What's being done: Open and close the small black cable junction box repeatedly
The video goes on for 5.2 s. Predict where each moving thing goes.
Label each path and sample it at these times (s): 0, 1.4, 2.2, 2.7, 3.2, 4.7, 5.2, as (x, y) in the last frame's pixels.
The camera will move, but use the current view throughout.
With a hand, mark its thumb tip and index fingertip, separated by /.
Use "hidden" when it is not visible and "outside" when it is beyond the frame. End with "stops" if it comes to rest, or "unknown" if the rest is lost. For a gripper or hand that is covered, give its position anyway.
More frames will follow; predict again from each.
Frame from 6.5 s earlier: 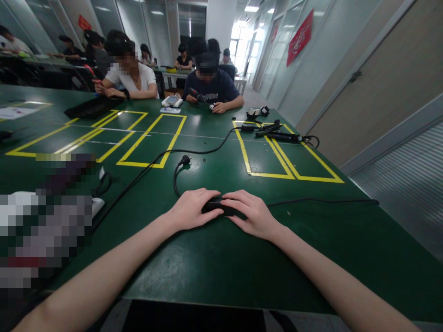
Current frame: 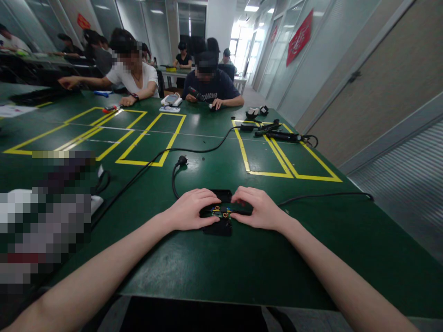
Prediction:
left hand: (219, 219)/(222, 205) (206, 203)/(202, 206) (200, 220)/(192, 217) (201, 222)/(193, 218) (204, 208)/(197, 213) (208, 199)/(209, 197) (214, 219)/(210, 211)
right hand: (231, 215)/(231, 208) (234, 202)/(234, 206) (231, 215)/(236, 217) (231, 217)/(237, 218) (230, 205)/(239, 214) (228, 203)/(223, 192) (229, 206)/(225, 198)

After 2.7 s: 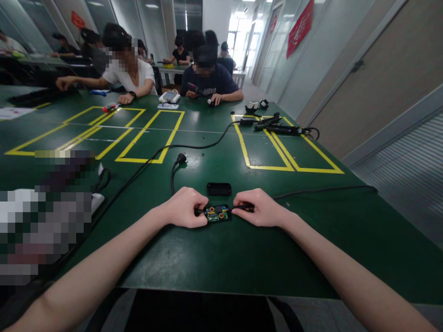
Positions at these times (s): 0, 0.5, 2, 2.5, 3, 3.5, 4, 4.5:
black plastic junction box lid: (219, 189) (219, 189) (220, 190) (220, 195) (221, 195) (222, 196) stops
left hand: (202, 217)/(194, 214) (204, 204)/(198, 208) (208, 195)/(209, 193) (215, 214)/(211, 206) (213, 221)/(212, 206) stops
right hand: (232, 212)/(238, 213) (231, 199)/(240, 208) (228, 198)/(223, 187) (230, 201)/(225, 193) (231, 204)/(226, 193) (232, 205)/(231, 195) stops

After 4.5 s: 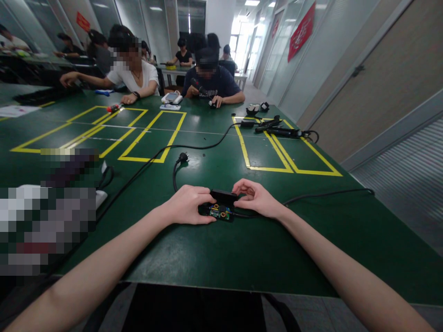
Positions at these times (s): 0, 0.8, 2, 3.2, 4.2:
black cable junction box with circuit board: (221, 213) (222, 214) (222, 202) (222, 206) (224, 203)
black plastic junction box lid: (224, 197) (222, 206) (222, 198) (222, 202) (224, 197)
left hand: (213, 218)/(213, 205) (216, 216)/(213, 205) (218, 206)/(220, 198) (212, 205)/(217, 202) (225, 208)/(215, 200)
right hand: (233, 206)/(233, 194) (232, 215)/(238, 211) (226, 205)/(221, 197) (227, 206)/(226, 203) (226, 207)/(222, 197)

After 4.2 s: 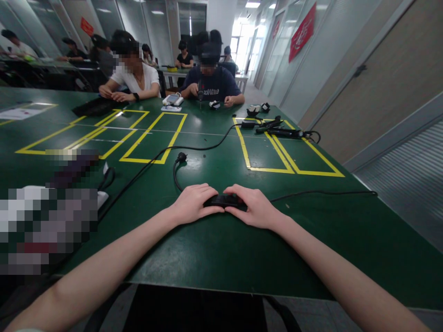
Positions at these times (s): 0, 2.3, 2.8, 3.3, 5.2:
black cable junction box with circuit board: (224, 204) hidden (317, 174) (318, 170) (277, 168)
black plastic junction box lid: (224, 198) hidden (323, 171) hidden hidden
left hand: (225, 210)/(215, 201) (220, 203)/(224, 198) (219, 204)/(225, 197) (218, 204)/(224, 198) (220, 207)/(223, 206)

